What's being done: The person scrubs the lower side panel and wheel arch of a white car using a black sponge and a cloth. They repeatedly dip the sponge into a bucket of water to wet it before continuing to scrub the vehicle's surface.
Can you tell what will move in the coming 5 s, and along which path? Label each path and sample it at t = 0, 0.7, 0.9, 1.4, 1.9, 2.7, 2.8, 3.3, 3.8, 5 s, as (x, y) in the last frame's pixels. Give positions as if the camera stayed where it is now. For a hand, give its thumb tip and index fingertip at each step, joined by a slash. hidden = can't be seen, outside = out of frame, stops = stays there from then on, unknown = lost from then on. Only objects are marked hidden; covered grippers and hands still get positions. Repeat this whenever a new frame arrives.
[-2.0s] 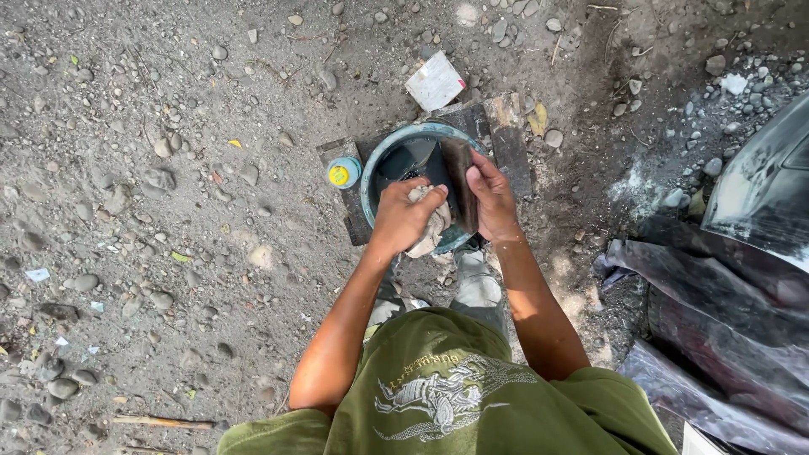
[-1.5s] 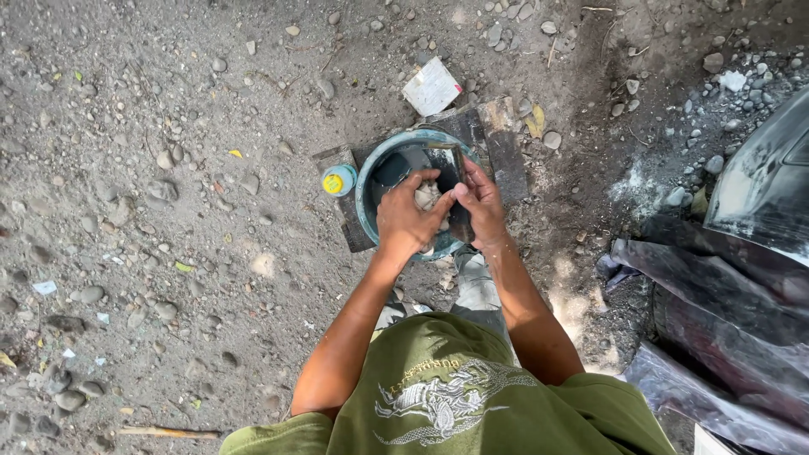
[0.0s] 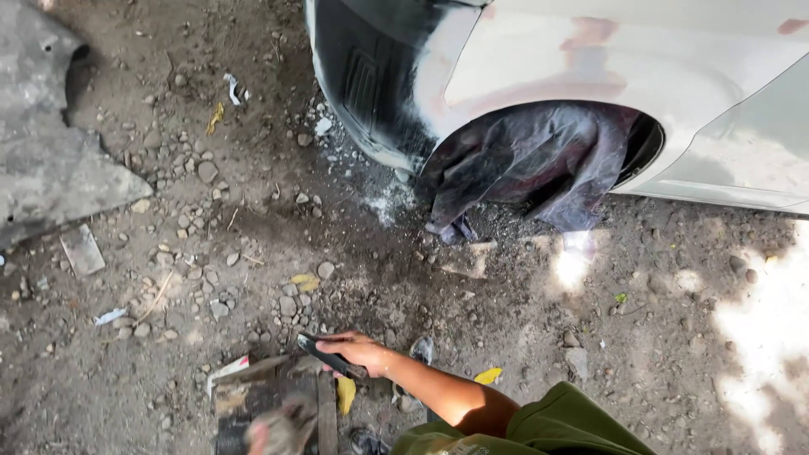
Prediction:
black sanding sponge block: (329, 356) hidden hidden hidden (283, 402) (431, 315) (451, 306) (533, 285) (538, 226) (635, 64)
crumpled grey cloth: hidden (313, 374) (303, 403) outside outside outside outside (356, 300) (435, 97) outside
right hand: (320, 343)/(313, 340) (310, 385)/(297, 395) (298, 427)/(281, 431) outside (276, 415)/(261, 395) (423, 305)/(422, 293) (448, 301)/(446, 287) (535, 263)/(527, 266) (552, 213)/(543, 216) (640, 56)/(654, 72)

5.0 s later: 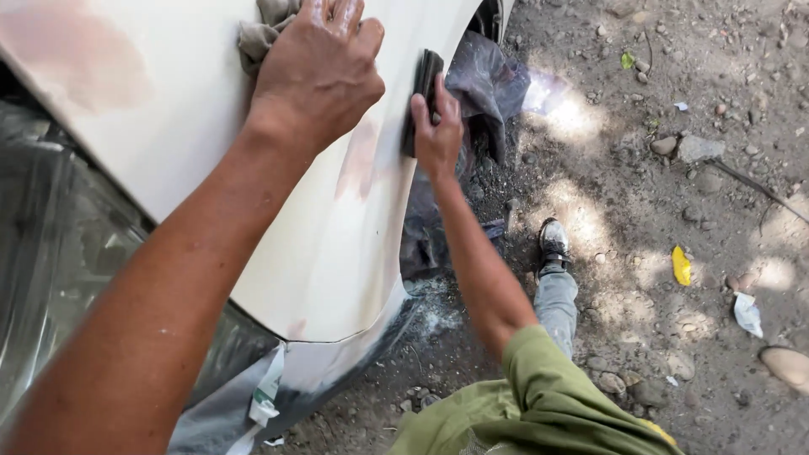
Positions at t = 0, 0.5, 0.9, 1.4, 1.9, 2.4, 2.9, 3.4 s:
black sanding sponge block: (422, 101) (382, 202) (379, 198) (395, 154) (413, 110) (402, 118) (371, 207) (374, 78)
crumpled grey cloth: (268, 38) (257, 42) (205, 10) (219, 7) (224, 27) (208, 7) (220, 6) (224, 37)
left hand: (342, 73)/(326, 80) (341, 77)/(326, 69) (304, 73)/(276, 85) (331, 82)/(325, 74) (320, 90)/(314, 73) (314, 80)/(308, 79) (322, 74)/(312, 76) (385, 106)/(317, 60)
right hand: (416, 95)/(442, 71) (385, 184)/(400, 153) (371, 205)/(394, 175) (392, 159)/(411, 130) (410, 103)/(433, 74) (393, 133)/(418, 102) (371, 193)/(393, 160) (366, 110)/(410, 49)

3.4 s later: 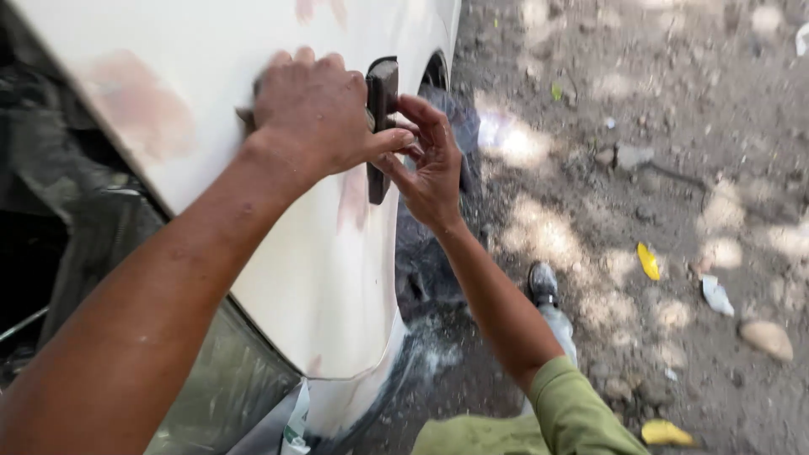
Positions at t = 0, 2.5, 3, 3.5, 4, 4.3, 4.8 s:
black sanding sponge block: (380, 129) hidden (352, 128) (377, 116) (412, 117) (399, 119) (420, 157)
crumpled grey cloth: (253, 111) hidden hidden (255, 91) (339, 143) (337, 147) (351, 137)
left hand: (394, 150)/(329, 121) outside (338, 144)/(312, 125) (380, 126)/(350, 108) (420, 123)/(382, 102) (422, 132)/(368, 115) (324, 139)/(336, 124)
right hand: (377, 156)/(407, 103) outside outside outside (398, 181)/(435, 136) (377, 148)/(408, 126) (408, 161)/(427, 140)

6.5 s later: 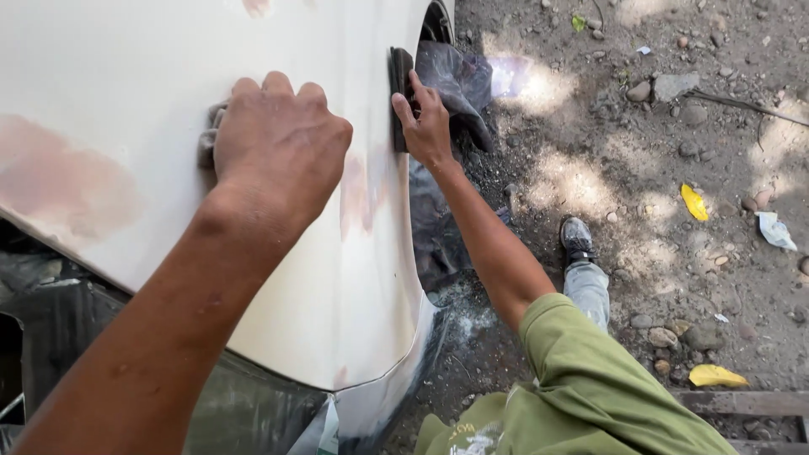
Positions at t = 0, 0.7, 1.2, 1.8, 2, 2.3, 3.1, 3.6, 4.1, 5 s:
black sanding sponge block: (401, 99) (392, 150) (400, 102) (387, 216) (399, 104) (389, 196) (389, 237) (396, 240) (386, 177) (397, 131)
crumpled grey cloth: (212, 139) (212, 149) (209, 148) (198, 140) (197, 148) (192, 145) (176, 129) (176, 123) (186, 121) (182, 120)
left hand: (301, 166)/(292, 156) (295, 181)/(293, 169) (291, 188)/(293, 170) (292, 157)/(295, 141) (290, 164)/(291, 153) (289, 175)/(285, 168) (283, 163)/(261, 166) (282, 146)/(252, 152) (294, 151)/(282, 154) (303, 156)/(297, 130)
right hand: (395, 116)/(405, 96) (389, 148)/(402, 123) (391, 119)/(407, 96) (385, 202)/(399, 170) (393, 112)/(409, 86) (387, 187)/(398, 158) (391, 224)/(400, 192) (394, 235)/(402, 203) (385, 180)/(397, 148) (385, 143)/(403, 108)

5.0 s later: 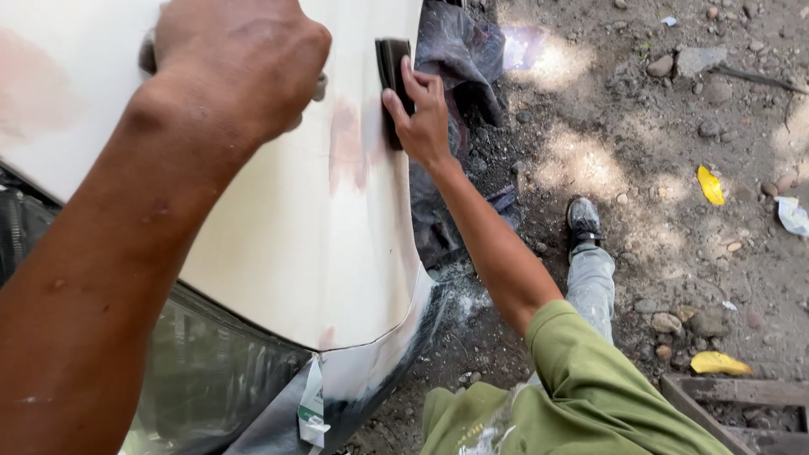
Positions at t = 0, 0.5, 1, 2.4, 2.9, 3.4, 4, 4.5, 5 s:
black sanding sponge block: (394, 91) (383, 126) (376, 211) (387, 196) (390, 141) (391, 103) (384, 187) (385, 228) (387, 233)
crumpled grey cloth: (152, 53) (140, 46) (123, 54) (257, 122) (262, 125) (263, 129) (249, 125) (236, 113) (232, 117)
left hand: (285, 102)/(280, 74) (282, 99)/(263, 88) (237, 71)/(220, 90) (251, 142)/(265, 81) (254, 141)/(270, 83) (256, 154)/(271, 93) (250, 154)/(267, 86) (250, 141)/(267, 92) (248, 129)/(252, 92)
right hand: (381, 104)/(401, 66) (378, 147)/(390, 112) (374, 210)/(386, 172) (384, 184)/(394, 157) (386, 145)/(394, 124) (385, 120)/(400, 97) (383, 194)/(394, 164) (386, 228)/(398, 196) (385, 230)/(397, 197)

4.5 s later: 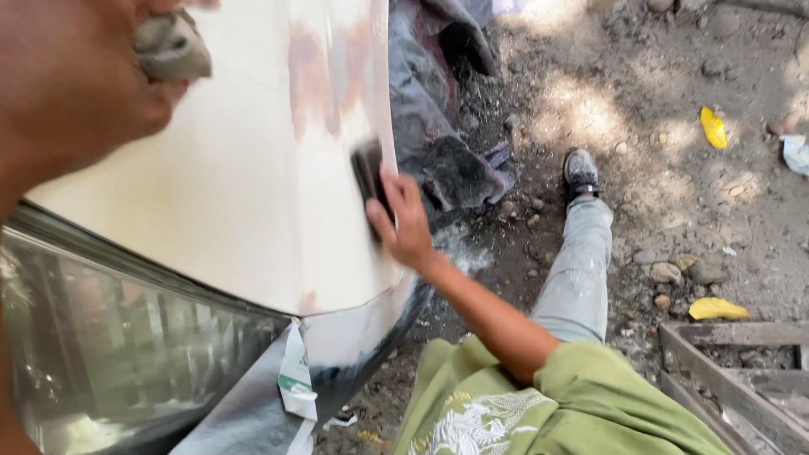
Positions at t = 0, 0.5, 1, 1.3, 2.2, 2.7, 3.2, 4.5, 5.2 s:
black sanding sponge block: (370, 191) (373, 196) (371, 152) (366, 144) (368, 152) (369, 181) (373, 182) (368, 147) (363, 83)
crumpled grey cloth: (171, 45) (161, 47) (166, 63) (157, 56) (145, 45) (141, 42) (178, 83) (140, 28) hidden
left hand: (195, 83)/(207, 18) (185, 63)/(182, 12) (193, 75)/(189, 19) (193, 81)/(191, 16) (193, 69)/(193, 23) (184, 65)/outside (154, 102)/(175, 42) (177, 46)/outside unknown
right hand: (372, 191)/(383, 154) (371, 193)/(382, 155) (369, 154)/(381, 116) (364, 140)/(377, 99) (367, 159)/(379, 123) (370, 185)/(380, 150) (371, 175)/(375, 141) (368, 162)/(373, 130) (365, 104)/(377, 66)

